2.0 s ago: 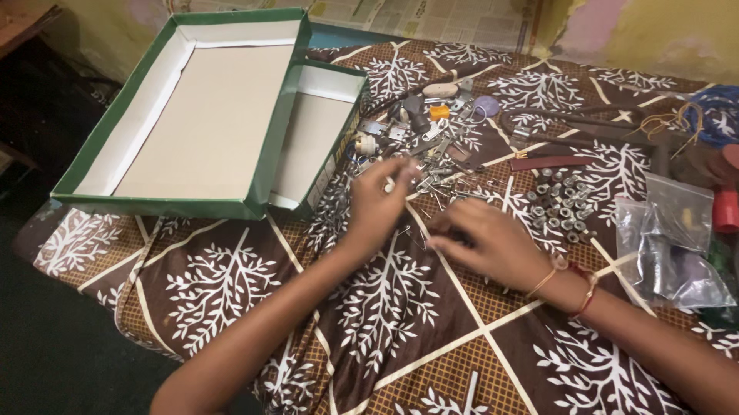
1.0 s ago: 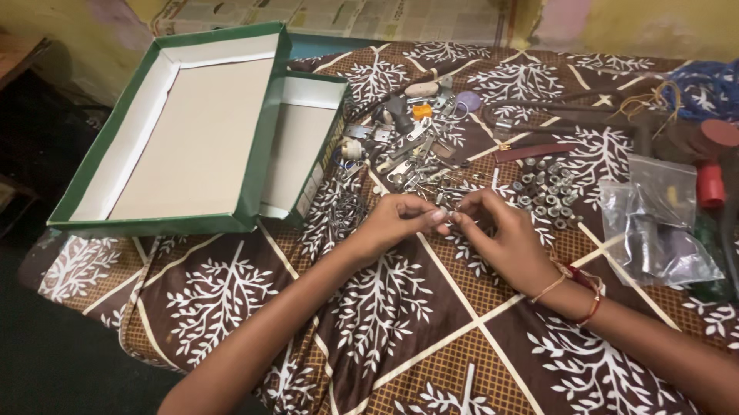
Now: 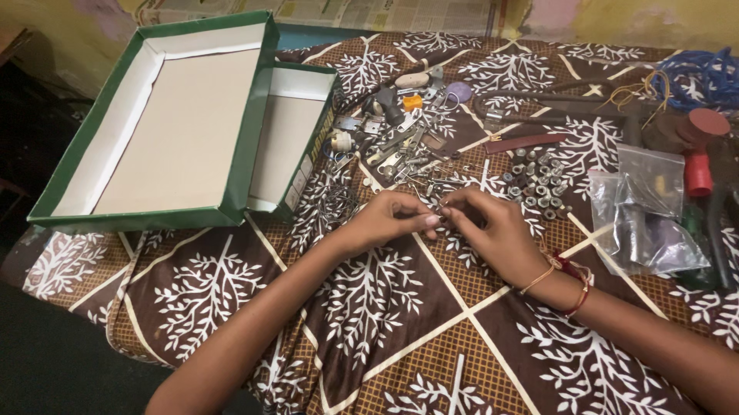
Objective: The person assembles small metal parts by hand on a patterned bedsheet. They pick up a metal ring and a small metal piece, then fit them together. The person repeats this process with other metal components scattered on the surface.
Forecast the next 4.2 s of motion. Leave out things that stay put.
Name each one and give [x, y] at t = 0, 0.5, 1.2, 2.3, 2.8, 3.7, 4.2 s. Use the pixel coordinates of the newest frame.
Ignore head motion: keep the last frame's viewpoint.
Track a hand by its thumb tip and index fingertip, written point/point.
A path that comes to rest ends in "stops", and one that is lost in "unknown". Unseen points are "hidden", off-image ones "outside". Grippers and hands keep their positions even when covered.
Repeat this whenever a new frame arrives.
left hand: [433, 223]/[436, 227] [436, 227]/[436, 236] [441, 227]/[442, 232] [433, 218]/[438, 226] [437, 223]/[443, 233] [431, 206]/[438, 211] [434, 210]/[439, 215]
right hand: [450, 214]/[446, 201] [457, 200]/[446, 198] [465, 202]/[456, 197] [445, 219]/[433, 200] stops

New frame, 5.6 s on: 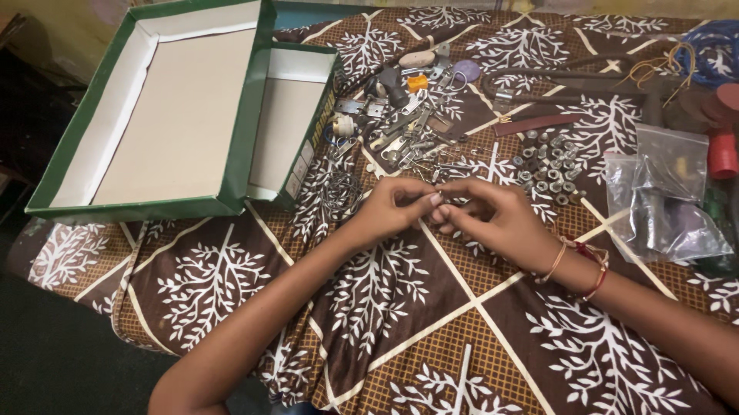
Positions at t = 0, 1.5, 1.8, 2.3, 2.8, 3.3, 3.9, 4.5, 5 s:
left hand: [436, 200]/[444, 203] [430, 200]/[438, 191] [429, 198]/[439, 188] [430, 197]/[438, 187] [432, 191]/[440, 183] [430, 192]/[435, 183] [435, 197]/[439, 191] stops
right hand: [450, 212]/[439, 190] [449, 202]/[435, 192] [444, 200]/[440, 187] [447, 200]/[441, 186] [453, 190]/[446, 154] [449, 199]/[440, 195] [447, 206]/[436, 185] [447, 203]/[439, 194] [455, 195]/[444, 190]

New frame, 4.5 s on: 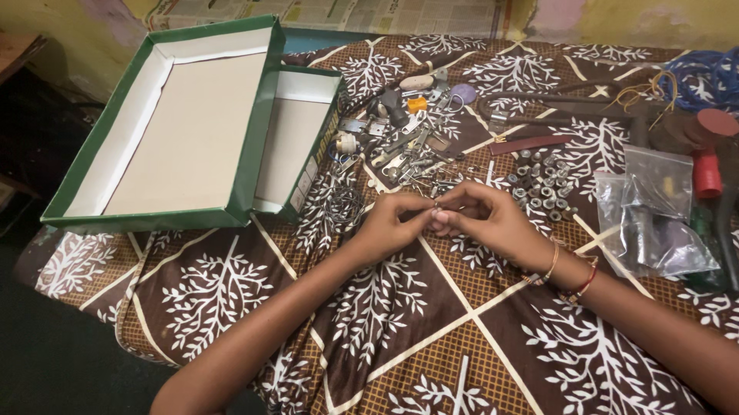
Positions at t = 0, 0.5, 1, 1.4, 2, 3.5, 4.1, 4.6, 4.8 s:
left hand: [432, 215]/[438, 208] [434, 216]/[441, 206] [432, 207]/[438, 200] [434, 207]/[436, 198] [425, 209]/[434, 196] [430, 198]/[436, 193] [430, 198]/[438, 195] [432, 198]/[437, 195] [433, 198]/[430, 193]
right hand: [445, 217]/[437, 208] [452, 209]/[441, 205] [453, 204]/[447, 202] [451, 205]/[447, 205] [451, 211]/[446, 208] [449, 205]/[437, 193] [453, 200]/[443, 193] [451, 204]/[444, 197] [451, 207]/[447, 202]

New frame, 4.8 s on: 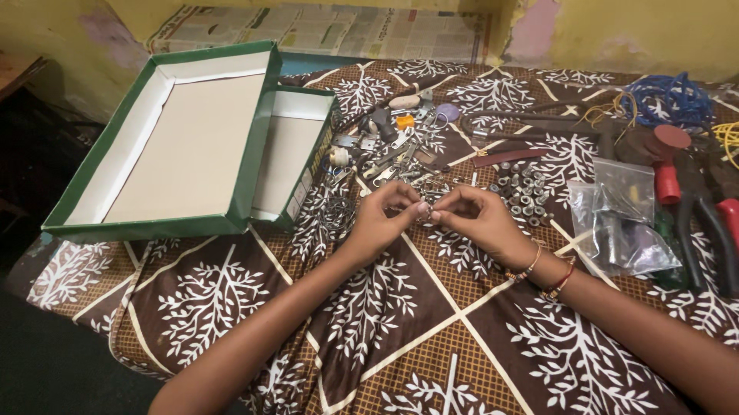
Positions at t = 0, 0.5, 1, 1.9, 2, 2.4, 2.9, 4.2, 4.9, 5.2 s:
left hand: [424, 206]/[420, 202] [425, 211]/[429, 209] [435, 219]/[437, 208] [427, 213]/[429, 204] [427, 213]/[430, 200] [430, 215]/[433, 205] [424, 209]/[426, 206] [422, 210]/[427, 206] [420, 207]/[427, 203] [416, 204]/[422, 199]

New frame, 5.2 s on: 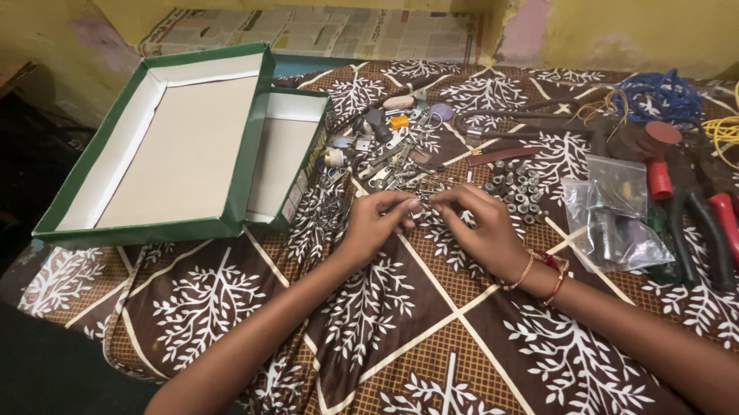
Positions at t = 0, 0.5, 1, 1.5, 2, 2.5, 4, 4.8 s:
left hand: [411, 204]/[417, 199] [414, 204]/[417, 201] [415, 207]/[420, 207] [415, 207]/[418, 207] [416, 206]/[419, 206] [410, 201]/[413, 204] [369, 173]/[376, 174] [400, 187]/[400, 188]
right hand: [442, 211]/[435, 200] [445, 210]/[435, 199] [442, 216]/[432, 210] [440, 217]/[430, 210] [437, 216]/[429, 209] [433, 215]/[428, 197] [421, 243]/[409, 224] [445, 216]/[430, 206]

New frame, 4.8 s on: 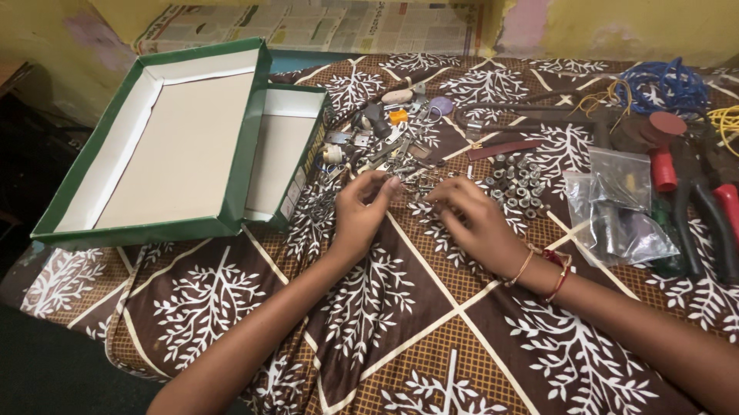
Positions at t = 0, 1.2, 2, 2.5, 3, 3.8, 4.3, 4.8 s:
small metal piece: [398, 184] [407, 191] [407, 189] [408, 192] [403, 189] [432, 209] [426, 206] [421, 202]
left hand: [396, 182]/[396, 183] [405, 191]/[403, 188] [402, 189]/[410, 188] [403, 190]/[409, 191] [398, 187]/[404, 186] [430, 222]/[436, 197] [422, 211]/[426, 210] [410, 198]/[417, 197]
right hand: [442, 211]/[427, 201] [439, 212]/[434, 199] [440, 214]/[432, 199] [434, 217]/[426, 203] [433, 205]/[433, 196] [444, 200]/[436, 178] [438, 201]/[431, 181] [433, 210]/[431, 172]

